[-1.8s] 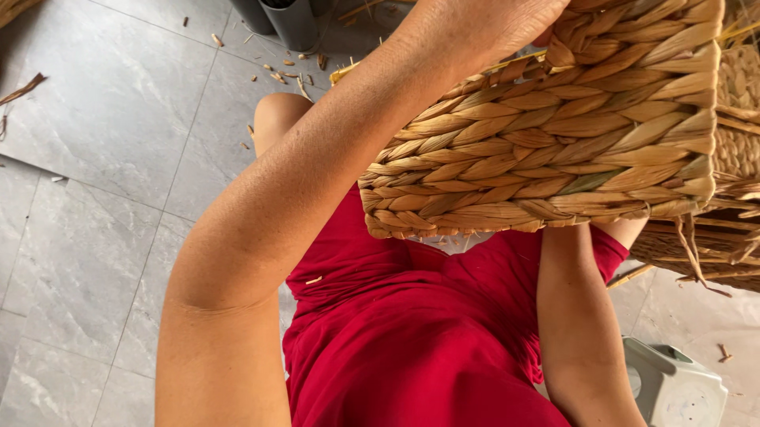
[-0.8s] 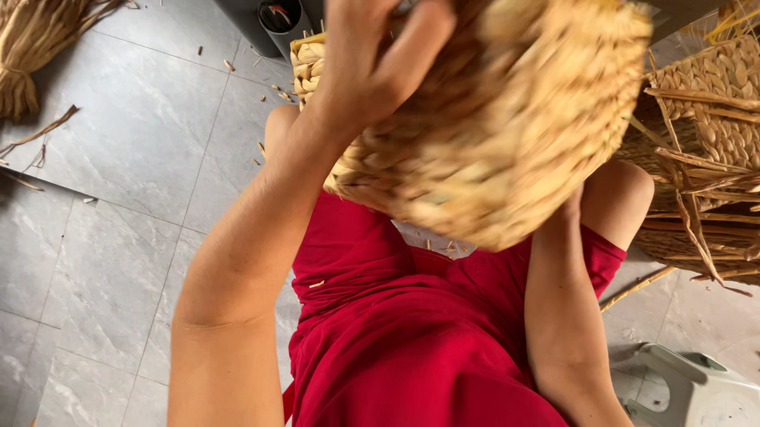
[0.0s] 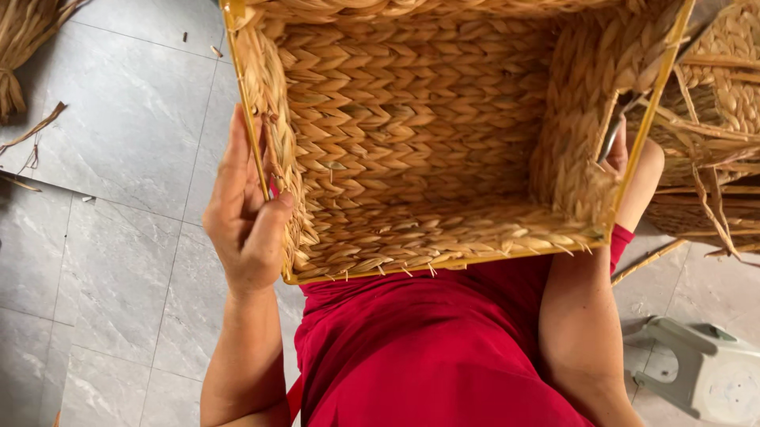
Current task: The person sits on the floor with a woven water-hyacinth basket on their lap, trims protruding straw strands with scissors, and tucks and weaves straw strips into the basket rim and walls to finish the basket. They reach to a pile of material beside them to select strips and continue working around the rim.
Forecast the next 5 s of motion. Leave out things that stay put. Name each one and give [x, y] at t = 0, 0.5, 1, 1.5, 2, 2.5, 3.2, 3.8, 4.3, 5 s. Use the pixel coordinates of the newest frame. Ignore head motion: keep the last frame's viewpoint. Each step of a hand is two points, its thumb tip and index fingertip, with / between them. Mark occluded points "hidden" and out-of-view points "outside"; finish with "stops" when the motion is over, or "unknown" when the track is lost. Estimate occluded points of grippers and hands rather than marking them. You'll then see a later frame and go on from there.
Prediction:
woven basket with yellow wire rim: [433, 130] [426, 138] [457, 134] [457, 130] [451, 131] [448, 128] [455, 128] [451, 131] [451, 121] [460, 140]
metal scissors: [647, 89] [634, 98] [715, 163] [690, 170] [653, 184] [625, 222] [541, 132] [536, 121] [535, 121] [567, 141]
left hand: [279, 202]/[235, 119] [283, 209]/[238, 148] [307, 194]/[275, 147] [391, 158]/[398, 123] [493, 46]/[481, 44] [498, 45]/[495, 53] [500, 35]/[495, 47] [502, 34]/[492, 45] [507, 16]/[500, 31] [282, 137]/[225, 86]
right hand: [593, 120]/[596, 95] [619, 125]/[611, 100] [680, 176]/[701, 145] [619, 189]/[663, 164] [596, 200]/[641, 176] [567, 227]/[647, 206] [569, 142]/[523, 130] [566, 123]/[517, 115] [542, 136]/[516, 131] [598, 163]/[565, 143]

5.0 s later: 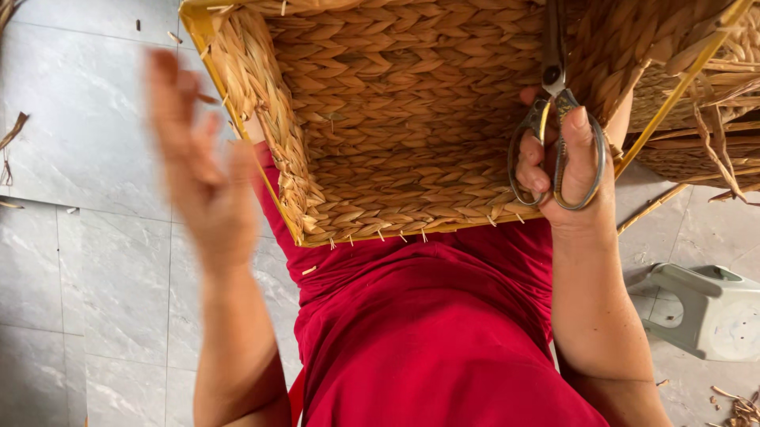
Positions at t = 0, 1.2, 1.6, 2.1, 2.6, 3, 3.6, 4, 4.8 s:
woven basket with yellow wire rim: [439, 107] [435, 114] [444, 76] [441, 61] [435, 55] [435, 55] [428, 58] [430, 57] [424, 51]
metal scissors: [555, 95] [588, 265] [562, 250] [533, 206] [503, 174] [509, 163] [508, 144] [568, 179] [614, 103]
left hand: [239, 128]/[161, 77] [262, 101]/[220, 61] [366, 94]/[367, 49] [449, 102]/[451, 69] [456, 78]/[445, 61] [452, 84]/[450, 64] [456, 63]/[462, 66] [456, 75]/[454, 73] [437, 51]/[422, 53]
right hand: [590, 116]/[553, 97] [587, 316]/[590, 242] [575, 298]/[561, 230] [511, 251]/[539, 186] [481, 220]/[520, 155] [517, 209]/[526, 144] [517, 190]/[523, 126] [539, 204]/[583, 158] [571, 127]/[621, 95]

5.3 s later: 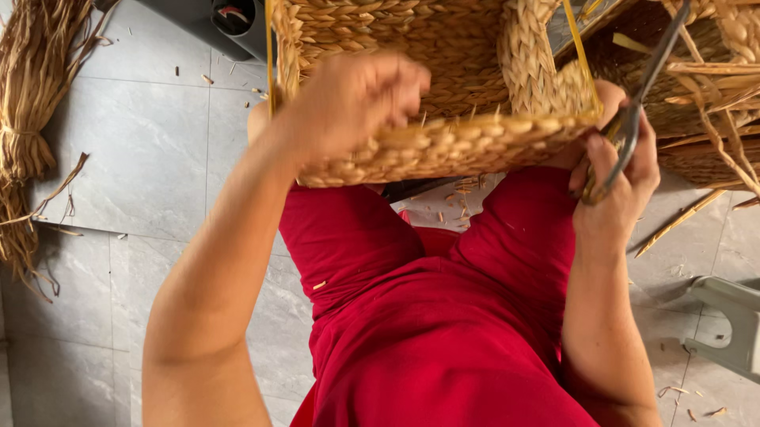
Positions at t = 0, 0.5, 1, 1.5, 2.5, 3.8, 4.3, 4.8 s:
woven basket with yellow wire rim: [427, 77] [424, 97] [431, 104] [432, 118] [449, 126] [454, 108] [453, 105] [449, 102]
metal scissors: [633, 113] [638, 141] [645, 159] [653, 165] [666, 182] [583, 222] [473, 167] [467, 153]
left hand: [411, 87]/[420, 87] [415, 224]/[419, 214] [294, 193]/[249, 173] [284, 176]/[275, 155] [312, 213]/[307, 206] [401, 151]/[391, 150] [412, 152]/[396, 141] [401, 141]/[394, 139]
right hand: [593, 137]/[617, 106] [588, 170]/[628, 140] [590, 182]/[643, 155] [598, 187]/[653, 158] [609, 199]/[665, 172] [570, 246]/[600, 200] [494, 208]/[479, 154] [492, 184]/[470, 141]

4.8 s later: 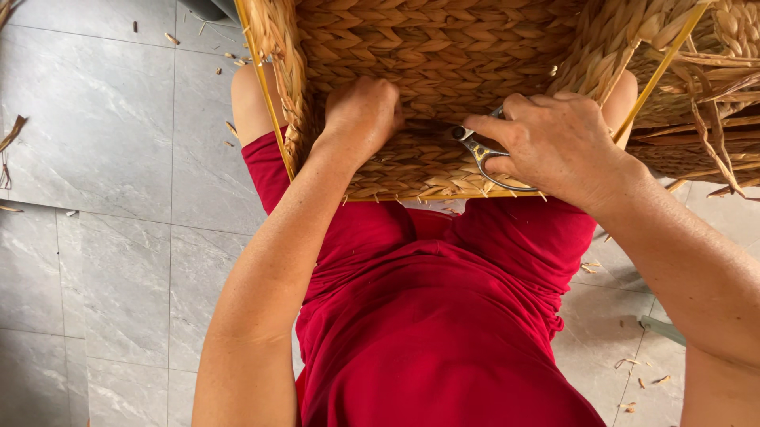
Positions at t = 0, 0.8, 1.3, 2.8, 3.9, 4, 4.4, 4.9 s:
woven basket with yellow wire rim: [445, 81] [450, 82] [446, 87] [445, 86] [384, 40] [376, 31] [377, 35] [382, 50]
metal scissors: [465, 135] [466, 142] [488, 149] [484, 147] [464, 141] [550, 171] [659, 170] [721, 16]
left hand: [394, 120]/[386, 117] [410, 130]/[394, 122] [400, 111]/[396, 89] [397, 119]/[422, 116] [363, 187]/[372, 150] [355, 178]/[365, 147] [352, 176]/[362, 145] [348, 174]/[352, 162]
right hand: [490, 168]/[469, 123] [485, 169]/[468, 133] [502, 188]/[494, 140] [490, 168]/[485, 136] [457, 191]/[483, 138] [519, 208]/[574, 168] [644, 175]/[672, 158] [696, 42]/outside

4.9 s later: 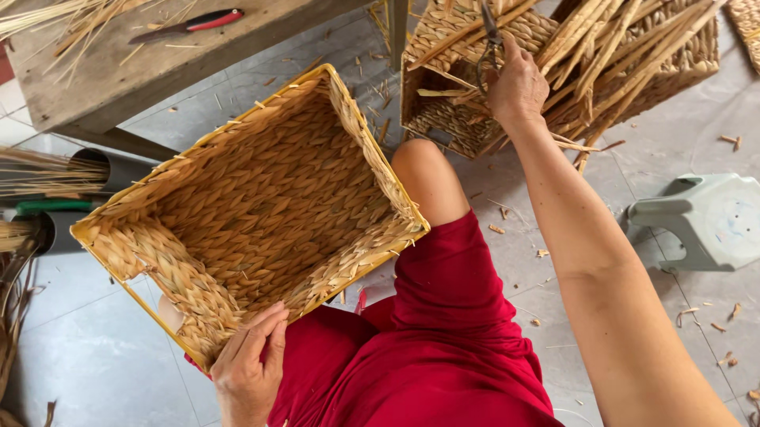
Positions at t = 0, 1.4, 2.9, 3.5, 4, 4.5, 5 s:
woven basket with yellow wire rim: [255, 219] [293, 179] [303, 253] [314, 251] [311, 256] stops
metal scissors: [492, 42] [491, 53] [491, 53] [492, 45] [496, 67] [522, 66] [519, 73]
left hand: [281, 319]/[277, 309] [235, 305]/[228, 295] [264, 313]/[264, 311] [292, 310]/[287, 297] [282, 320]/[278, 303] [286, 318]/[282, 305] [277, 327]/[273, 318]
right hand: [487, 66]/[508, 23] [429, 128]/[427, 100] [390, 224]/[406, 252] [490, 82]/[494, 62] [508, 96]/[512, 69] [516, 101]/[534, 77] [544, 124]/[539, 120]

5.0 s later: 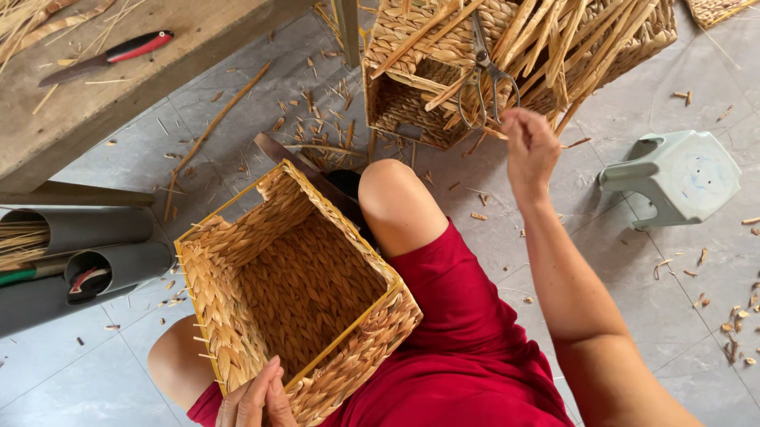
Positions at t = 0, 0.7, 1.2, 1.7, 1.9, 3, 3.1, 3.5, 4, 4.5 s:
metal scissors: [483, 66] [483, 66] [483, 66] [483, 66] [487, 59] [460, 296] [458, 291] [424, 173] [374, 68] [316, 278]
pale straw strip: hidden hidden [552, 86] [385, 357] [387, 375] [424, 395] [424, 394] [409, 376] [397, 373] [401, 357]
left hand: [275, 371]/[269, 363] [279, 390]/[271, 380] [273, 386]/[261, 372] [347, 335]/[353, 303] [345, 335]/[345, 300] [399, 337]/[382, 313] [399, 337]/[383, 315] [357, 347]/[363, 332] [337, 357]/[343, 340] [309, 352]/[303, 328]

